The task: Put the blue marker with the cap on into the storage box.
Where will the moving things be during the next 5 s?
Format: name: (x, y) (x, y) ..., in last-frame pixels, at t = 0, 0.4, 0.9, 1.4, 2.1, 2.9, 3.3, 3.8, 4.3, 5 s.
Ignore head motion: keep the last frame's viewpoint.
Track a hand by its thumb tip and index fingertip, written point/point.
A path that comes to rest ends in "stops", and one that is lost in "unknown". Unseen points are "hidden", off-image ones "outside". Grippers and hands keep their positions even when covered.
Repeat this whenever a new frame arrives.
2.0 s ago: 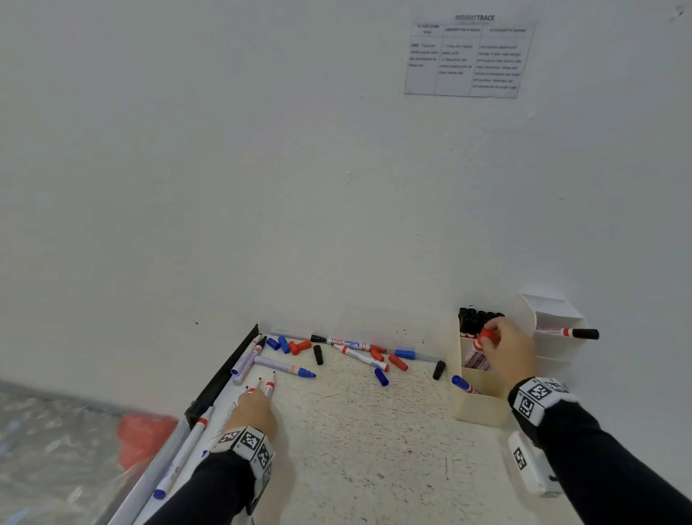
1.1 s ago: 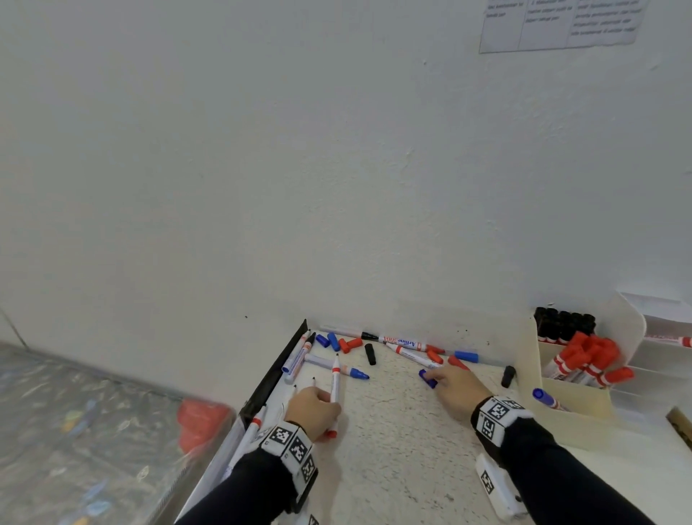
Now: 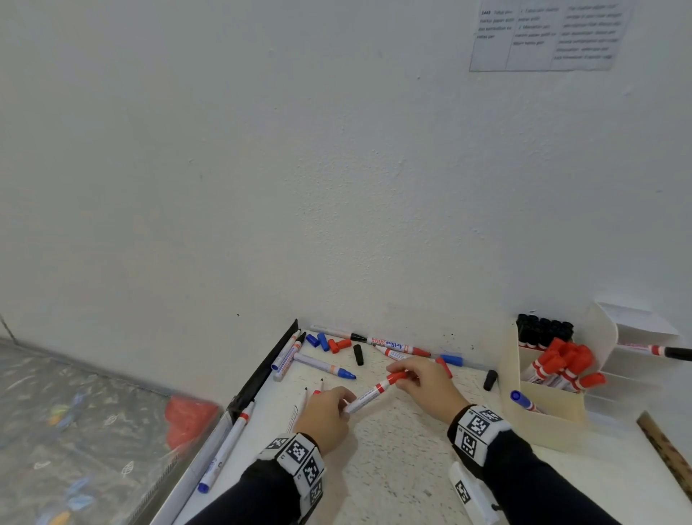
red whiteboard marker: (370, 395) (386, 414) (425, 412) (564, 353) hidden hidden hidden hidden hidden hidden
red marker cap: (398, 376) (416, 377) (444, 379) (593, 326) hidden hidden hidden hidden hidden hidden
red whiteboard marker: (318, 392) (318, 392) (318, 392) (364, 413) (344, 413) (307, 360) (313, 366) (352, 401) (389, 452) (615, 356)
red marker cap: (344, 343) (344, 343) (344, 343) (344, 343) (344, 343) (334, 341) (353, 342) (385, 363) (393, 409) (608, 321)
white marker with black print: (299, 409) (299, 409) (299, 409) hidden hidden hidden hidden hidden hidden (409, 410)
left hand: (348, 407)/(356, 394) (392, 412)/(384, 428) (385, 438)/(379, 423) (358, 433)/(353, 401) (335, 410)/(332, 401) (309, 375)/(309, 368) (319, 379)/(318, 369) (345, 398)/(350, 388) (383, 408)/(384, 440) (407, 431)/(405, 420)
right hand: (396, 379)/(385, 366) (403, 374)/(406, 404) (439, 358)/(439, 371) (588, 326)/(579, 326) (526, 353)/(521, 339) (329, 347)/(328, 347) (351, 343)/(347, 336) (382, 367)/(372, 359) (386, 381)/(398, 413) (606, 318)/(593, 318)

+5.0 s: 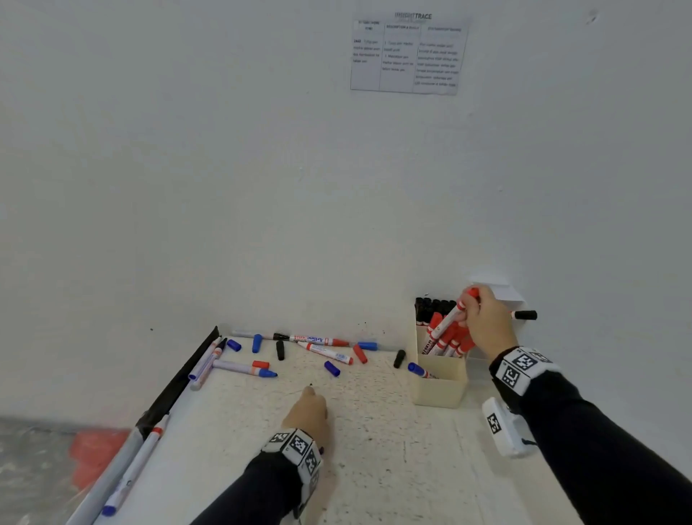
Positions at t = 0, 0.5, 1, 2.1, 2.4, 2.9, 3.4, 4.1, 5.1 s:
red whiteboard marker: (451, 317) (430, 337) hidden hidden hidden hidden hidden hidden hidden
red marker cap: (471, 294) (436, 321) hidden hidden hidden hidden hidden hidden hidden
white marker with black print: (310, 390) (296, 401) (248, 411) (266, 417) (276, 422) (284, 415) (440, 343) (440, 365) hidden
dark blue marker cap: (332, 368) (332, 368) (332, 368) (298, 387) (292, 408) (300, 399) (443, 315) (442, 360) hidden
blue whiteboard marker: (136, 465) (136, 465) (136, 465) (136, 465) (136, 465) (136, 465) (182, 430) (261, 421) (226, 373)
left hand: (324, 414)/(323, 405) (291, 405)/(286, 396) (247, 420)/(241, 412) (263, 423)/(265, 412) (273, 424)/(280, 420) (277, 413)/(262, 395) (173, 453)/(167, 443) (256, 427)/(252, 411) (216, 383)/(215, 374)
right hand: (468, 292)/(460, 293) (437, 330)/(432, 326) (410, 339)/(423, 325) (301, 392)/(298, 381) (294, 403)/(288, 404) (295, 380)/(305, 401) (440, 316)/(435, 310) (436, 364)/(436, 363) (225, 357)/(236, 352)

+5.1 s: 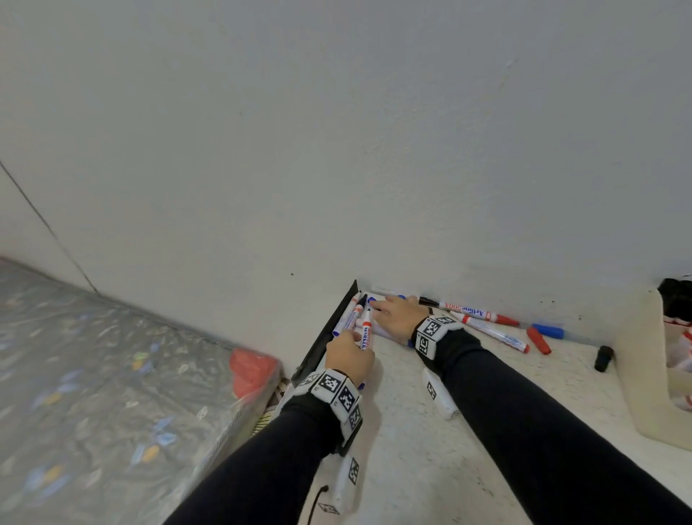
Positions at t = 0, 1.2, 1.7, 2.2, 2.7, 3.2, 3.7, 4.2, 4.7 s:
blue whiteboard marker: (365, 333) (458, 367) (497, 384) outside outside hidden hidden hidden hidden
dark blue marker cap: (372, 302) (499, 345) (510, 378) outside outside hidden hidden hidden hidden
grey-barrelled blue marker: (392, 338) (392, 338) (392, 338) (393, 336) (427, 358) (446, 354) (431, 355) (431, 349) (449, 356)
blue marker cap: (548, 331) (548, 331) (548, 331) (548, 331) (548, 331) (548, 331) (537, 332) (514, 337) (488, 343)
left hand: (363, 348)/(359, 336) (428, 371)/(440, 352) (490, 366)/(478, 404) (411, 350)/(402, 331) (429, 352)/(434, 341) (447, 358)/(437, 353) (436, 351)/(424, 351) (436, 347)/(425, 349) (441, 352)/(439, 344)
right hand: (370, 319)/(378, 313) (494, 348)/(484, 341) (494, 341)/(502, 375) outside outside outside (544, 336)/(531, 324) (552, 344)/(548, 339) (495, 348)/(483, 344)

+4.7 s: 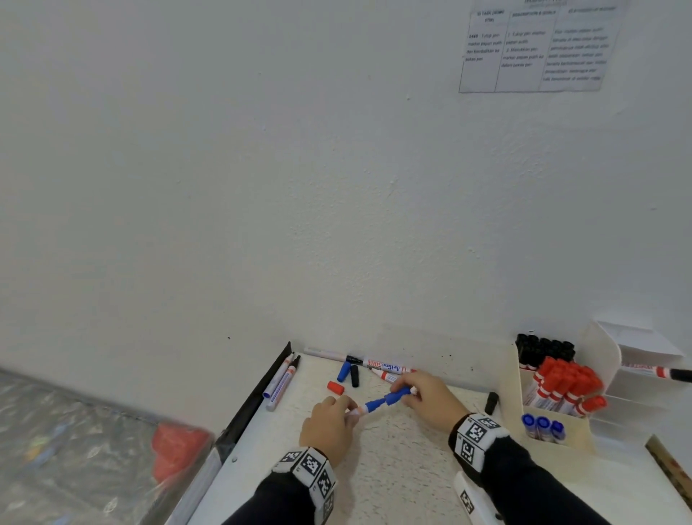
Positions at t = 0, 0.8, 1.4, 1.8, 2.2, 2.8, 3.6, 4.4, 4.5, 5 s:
grey-barrelled blue marker: (364, 409) (359, 416) (433, 393) (656, 367) (640, 398) (620, 394) hidden hidden hidden hidden
blue marker cap: (398, 395) (383, 402) (449, 361) (652, 345) (658, 399) (622, 392) stops
black whiteboard marker: (283, 383) (283, 383) (295, 402) (325, 409) (354, 428) (354, 429) (280, 417) (311, 408) (317, 409) (345, 415)
black marker cap: (355, 376) (355, 376) (355, 376) (355, 376) (355, 376) (355, 376) (355, 376) (376, 387) (379, 388) (367, 401)
black whiteboard marker: (665, 372) (665, 372) (665, 372) (665, 372) (665, 372) (647, 367) (636, 364) stops
left hand: (357, 405)/(357, 399) (342, 391)/(340, 387) (296, 405)/(284, 406) (329, 427)/(319, 418) (361, 436)/(349, 431) (361, 435)/(350, 434) (284, 419)/(275, 419) (305, 407)/(308, 399) (308, 406)/(314, 398) (332, 414)/(345, 406)
right hand: (402, 398)/(389, 395) (384, 378)/(395, 409) (447, 350)/(441, 354) (644, 338)/(648, 337) (664, 403)/(669, 390) (664, 378)/(659, 361) (356, 407)/(348, 383) (384, 397)/(378, 387) (375, 393)/(371, 380) (370, 406)/(355, 404)

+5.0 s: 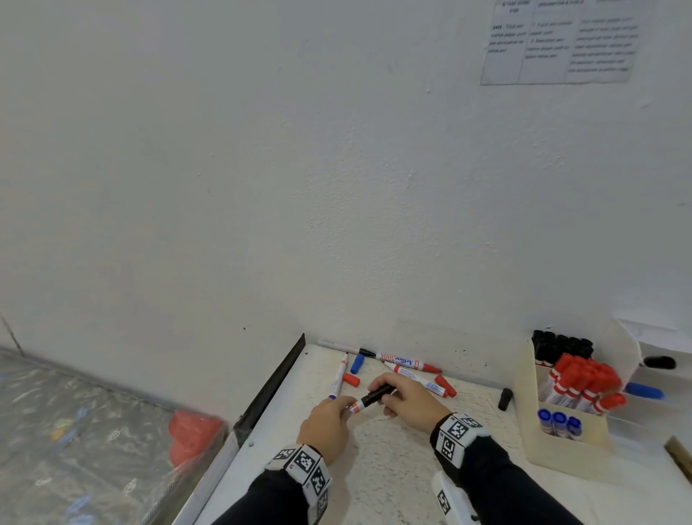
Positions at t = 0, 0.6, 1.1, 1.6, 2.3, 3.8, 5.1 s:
black whiteboard marker: (359, 405) (378, 411) (469, 363) outside (674, 366) hidden hidden
black marker cap: (382, 392) (394, 406) (493, 334) outside (683, 367) hidden (677, 366)
blue whiteboard marker: (338, 377) (338, 377) (339, 371) (334, 393) (339, 400) (347, 393) (580, 370)
blue marker cap: (357, 364) (357, 364) (357, 364) (357, 364) (357, 364) (381, 370) (600, 305)
left hand: (346, 404)/(359, 397) (382, 410)/(383, 396) (343, 388)/(342, 384) (341, 411)/(329, 408) (352, 424)/(340, 425) (335, 405)/(339, 394) (438, 382)/(429, 387)
right hand: (384, 397)/(369, 394) (388, 380)/(411, 413) (489, 326)/(486, 331) outside (685, 372)/(690, 358) (390, 369)/(380, 365) (588, 300)/(586, 306)

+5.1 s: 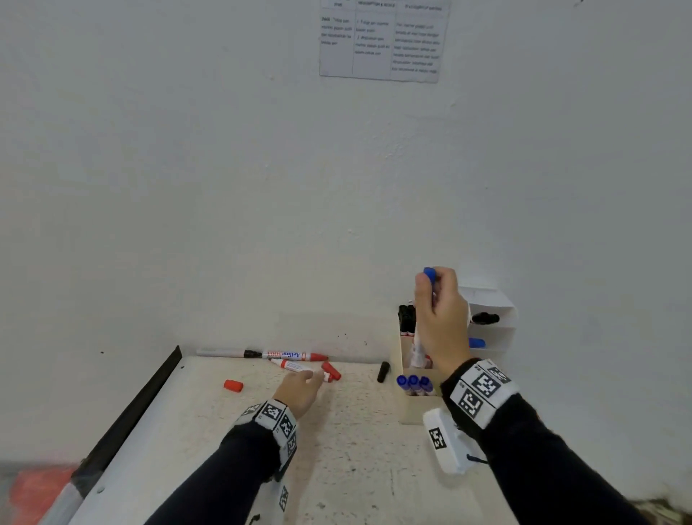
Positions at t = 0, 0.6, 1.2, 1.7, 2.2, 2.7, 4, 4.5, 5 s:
blue whiteboard marker: (421, 336) (497, 340) hidden hidden hidden hidden hidden hidden hidden
blue marker cap: (429, 277) (516, 339) (486, 343) stops
red whiteboard marker: (302, 369) (308, 377) (279, 386) (252, 394) (186, 399) (251, 403) (298, 425) (309, 425) (310, 426)
red marker cap: (232, 385) (232, 385) (232, 385) (232, 385) (236, 384) (282, 382) (318, 414) (326, 411) (320, 416)
left hand: (318, 369)/(314, 375) (312, 381)/(307, 362) (307, 391)/(309, 387) (252, 397)/(253, 386) (188, 399)/(191, 393) (247, 417)/(254, 396) (297, 433)/(294, 428) (318, 428)/(313, 426) (313, 419)/(309, 449)
right hand: (419, 274)/(418, 279) (505, 334)/(505, 332) (484, 347)/(491, 334) (331, 341)/(320, 343) (237, 406)/(228, 389) (281, 384)/(269, 381) (312, 398)/(317, 417) (324, 385)/(333, 419) (317, 392)/(326, 420)

